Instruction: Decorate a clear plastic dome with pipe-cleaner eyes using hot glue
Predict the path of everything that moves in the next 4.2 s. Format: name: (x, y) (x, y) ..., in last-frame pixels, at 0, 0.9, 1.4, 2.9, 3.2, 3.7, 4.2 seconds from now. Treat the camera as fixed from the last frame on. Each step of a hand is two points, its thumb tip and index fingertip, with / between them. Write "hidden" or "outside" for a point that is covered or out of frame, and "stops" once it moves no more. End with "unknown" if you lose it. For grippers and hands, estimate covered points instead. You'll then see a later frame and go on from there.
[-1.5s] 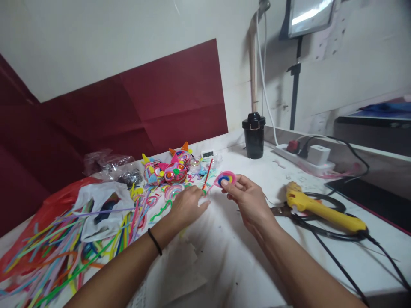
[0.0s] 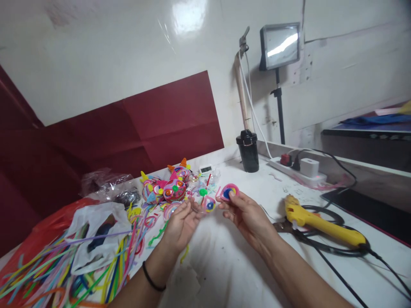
pink spiral pipe-cleaner eye with blue center: (229, 192) (223, 202) (219, 209) (224, 203) (228, 200) (228, 201) (226, 204)
clear plastic dome with eye and green nose: (204, 201) (207, 219) (208, 226) (212, 220) (214, 214) stops
left hand: (194, 203)/(192, 201) (197, 215)/(199, 209) (198, 217)/(203, 210) (197, 212)/(205, 215) (201, 215)/(207, 215) (201, 217)/(206, 213) (199, 217)/(201, 216)
right hand: (226, 191)/(227, 195) (222, 196)/(224, 201) (216, 202)/(218, 206) (221, 200)/(222, 199) (227, 198)/(227, 196) (227, 199)/(226, 197) (222, 200)/(225, 201)

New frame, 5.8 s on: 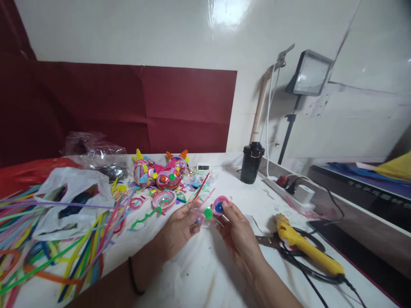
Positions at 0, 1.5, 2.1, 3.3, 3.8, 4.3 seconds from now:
pink spiral pipe-cleaner eye with blue center: (220, 205) (217, 207) (227, 201) (246, 194) (241, 195) (239, 195)
clear plastic dome with eye and green nose: (204, 214) (200, 209) (210, 200) (231, 188) (226, 189) (223, 190)
left hand: (198, 213)/(199, 205) (206, 215)/(193, 199) (215, 206)/(199, 191) (240, 197)/(217, 185) (238, 198)/(213, 185) (233, 196)/(212, 184)
right hand: (222, 201)/(219, 202) (219, 202)/(214, 199) (233, 197)/(223, 194) (252, 190)/(244, 188) (247, 191)/(239, 190) (243, 193)/(236, 192)

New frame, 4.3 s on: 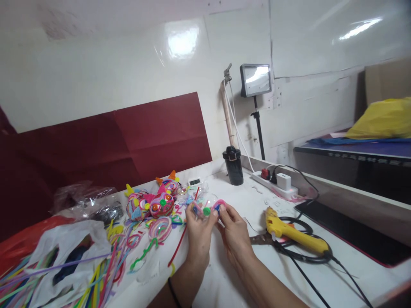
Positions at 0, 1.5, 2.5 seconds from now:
clear plastic dome with eye and green nose: (206, 204) (203, 205) (197, 199)
left hand: (215, 208)/(197, 202) (212, 207)/(196, 202) (207, 203)/(191, 195)
right hand: (220, 204)/(218, 202) (217, 205)/(216, 204) (236, 208)/(232, 202)

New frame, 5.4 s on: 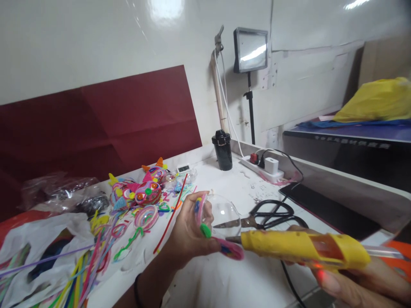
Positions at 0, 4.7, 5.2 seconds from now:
pink spiral pipe-cleaner eye with blue center: (229, 249) (206, 219) (205, 215)
clear plastic dome with eye and green nose: (220, 219) (210, 206) (210, 204)
left hand: (224, 248)/(207, 198) (203, 205)/(203, 213) (204, 203)/(205, 205)

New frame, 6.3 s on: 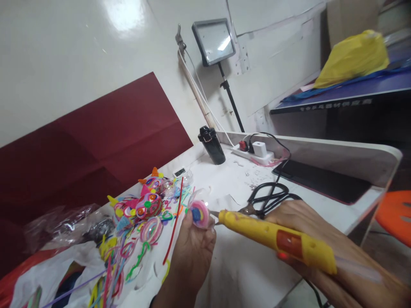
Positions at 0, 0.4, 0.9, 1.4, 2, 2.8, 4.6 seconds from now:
pink spiral pipe-cleaner eye with blue center: (198, 214) (199, 212) (204, 210) (208, 214) (214, 221) (217, 223) (167, 201)
clear plastic dome with eye and green nose: (200, 204) (199, 202) (198, 204) (197, 209) (200, 211) (207, 209) (152, 200)
yellow hot glue gun: (275, 237) (263, 214) (255, 198) (256, 200) (269, 198) stops
left hand: (193, 206)/(197, 209) (192, 207)/(198, 206) (198, 206)/(193, 211) (198, 211)/(194, 219) (205, 215)/(198, 213) (208, 216)/(202, 207) (158, 198)/(148, 201)

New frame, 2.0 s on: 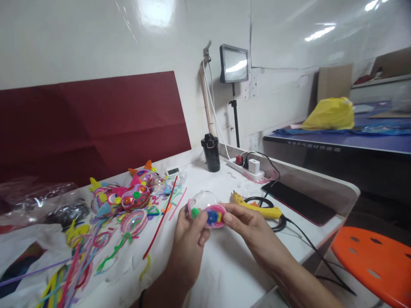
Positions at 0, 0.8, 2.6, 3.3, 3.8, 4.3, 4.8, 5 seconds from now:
pink spiral pipe-cleaner eye with blue center: (215, 216) (217, 219) (170, 192) (175, 194) stops
clear plastic dome with eye and green nose: (202, 205) (209, 205) (155, 187) (163, 191) stops
left hand: (207, 210)/(198, 209) (210, 211)/(202, 204) (163, 186)/(149, 188) (169, 190)/(156, 190) (170, 189)/(161, 191) stops
right hand: (221, 214)/(213, 209) (223, 212)/(218, 212) (168, 189)/(169, 187) (175, 193)/(175, 192) (176, 191)/(179, 195) stops

